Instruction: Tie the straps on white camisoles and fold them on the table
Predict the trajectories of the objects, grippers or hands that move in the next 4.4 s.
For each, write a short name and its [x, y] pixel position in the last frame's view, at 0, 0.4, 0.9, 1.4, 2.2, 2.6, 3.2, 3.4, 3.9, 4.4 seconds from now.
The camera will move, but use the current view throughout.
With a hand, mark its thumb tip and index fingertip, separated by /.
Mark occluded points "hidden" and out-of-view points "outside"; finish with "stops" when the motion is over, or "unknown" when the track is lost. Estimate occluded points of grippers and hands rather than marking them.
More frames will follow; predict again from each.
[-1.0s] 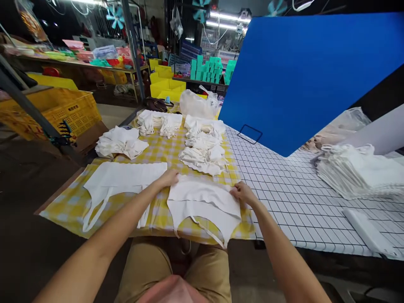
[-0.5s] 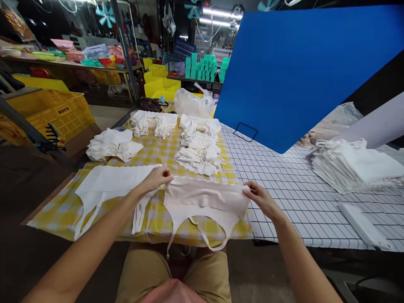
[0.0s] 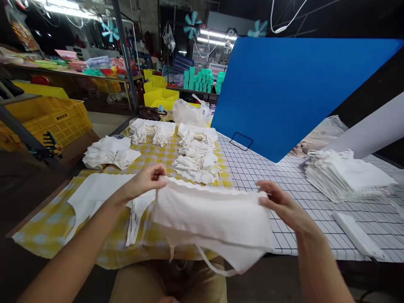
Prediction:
white camisole: [211, 217] [199, 205] [197, 197] [198, 199] [199, 199] stops
left hand: [167, 184]/[166, 178] [168, 185]/[174, 175] [185, 202]/[187, 189] [185, 218]/[189, 204] [194, 211]/[198, 201] [231, 236]/[228, 217] [231, 237]/[228, 216] [231, 237]/[228, 216] [261, 252]/[261, 257] [244, 235]/[246, 250]
right hand: [258, 198]/[254, 186] [230, 189]/[229, 184] [210, 208]/[208, 197] [212, 253]/[210, 250] [232, 246]/[233, 255] unknown

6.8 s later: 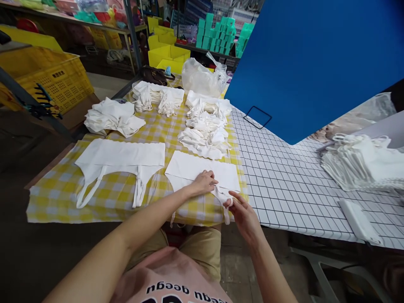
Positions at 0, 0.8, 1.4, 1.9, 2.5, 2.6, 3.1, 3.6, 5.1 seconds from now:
left hand: [213, 185]/[218, 184] [176, 198]/[187, 189] [178, 204]/[187, 193] [177, 204]/[188, 195] [173, 208]/[188, 200] [173, 209]/[187, 200] [193, 183]/[195, 188] [184, 185]/[180, 190] [188, 174]/[186, 176]
right hand: [234, 199]/[229, 193] [167, 231]/[165, 230] [168, 235]/[170, 235] [202, 224]/[194, 215] [221, 173]/[218, 179] [224, 171]/[220, 176] [195, 182]/[194, 192] [188, 188]/[186, 191] [194, 173]/[193, 176]

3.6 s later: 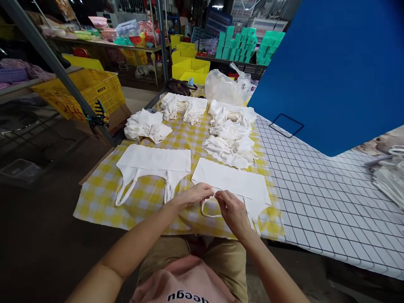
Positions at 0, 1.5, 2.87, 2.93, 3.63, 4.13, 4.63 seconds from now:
white camisole: [230, 183] [230, 180] [233, 183] [234, 183] [269, 157] [235, 206] [243, 208]
left hand: [213, 193]/[209, 198] [214, 182]/[212, 184] unknown
right hand: [218, 197]/[214, 199] [220, 181]/[218, 185] [258, 180]/[260, 181] [258, 181]/[258, 181] [288, 180]/[290, 178] [276, 238]/[264, 230] [290, 228]/[279, 221]

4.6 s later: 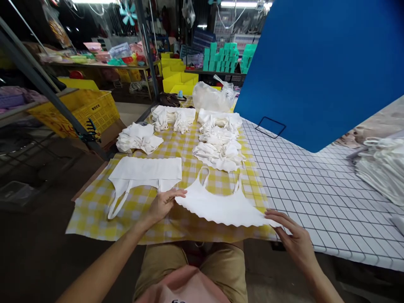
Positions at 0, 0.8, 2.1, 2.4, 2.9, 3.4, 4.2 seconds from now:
white camisole: [222, 207] [143, 181] [143, 167] [142, 172] stops
white camisole: hidden hidden [216, 149] [212, 153] [221, 164] [193, 169] [214, 186]
left hand: [177, 198]/[186, 197] [111, 163]/[113, 167] [180, 165]/[180, 155] [211, 166]/[206, 149] [210, 158]/[218, 151] [187, 157]/[190, 155] [210, 153]/[219, 148]
right hand: [276, 224]/[265, 218] [177, 168]/[183, 173] [212, 144]/[211, 147] [218, 137]/[219, 145] [247, 131]/[244, 143] [228, 162]/[223, 159] [235, 176]/[233, 186]

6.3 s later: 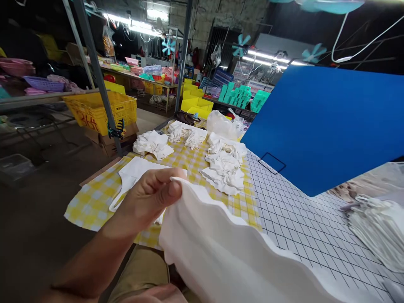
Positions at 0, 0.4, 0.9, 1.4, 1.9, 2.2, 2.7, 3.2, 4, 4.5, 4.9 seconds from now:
white camisole: [240, 261] [218, 220] [221, 216] [217, 211] [218, 212] [218, 212] [218, 211] [214, 209] [216, 208] stops
left hand: [179, 184]/[176, 205] [192, 183]/[191, 189] [188, 193]/[194, 183] [188, 192]/[195, 188] [201, 210]/[202, 197] [207, 210]/[206, 196] [211, 218]/[212, 201] [247, 262]/[246, 235] [249, 259]/[248, 235] [291, 275]/[289, 288] [259, 249]/[257, 256]

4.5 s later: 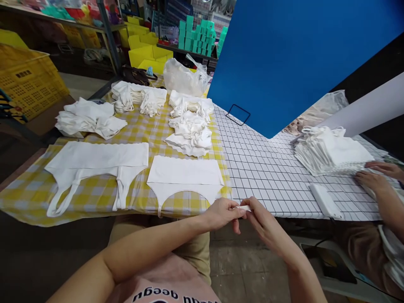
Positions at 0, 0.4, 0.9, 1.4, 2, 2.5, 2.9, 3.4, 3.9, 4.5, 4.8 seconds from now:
white camisole: [185, 175] [185, 174] [184, 174] [181, 174] [182, 173] [184, 173] [186, 175] [187, 175] [187, 176] [180, 175] [171, 175]
left hand: [248, 211]/[247, 220] [225, 198]/[224, 203] [201, 182]/[201, 184] [203, 180]/[204, 180] [203, 180]/[204, 180] [201, 181]/[204, 181] [194, 186]/[204, 185] [170, 187]/[183, 178] [152, 214]/[168, 203] [162, 216]/[168, 203] [190, 199]/[193, 191]
right hand: [246, 208]/[241, 211] [233, 198]/[223, 193] [215, 186]/[214, 185] [212, 179]/[206, 180] [210, 179]/[204, 180] [208, 182]/[205, 180] [225, 212]/[224, 208] [198, 233]/[198, 228] [158, 228]/[156, 240] [205, 194]/[206, 200] [184, 191]/[189, 198]

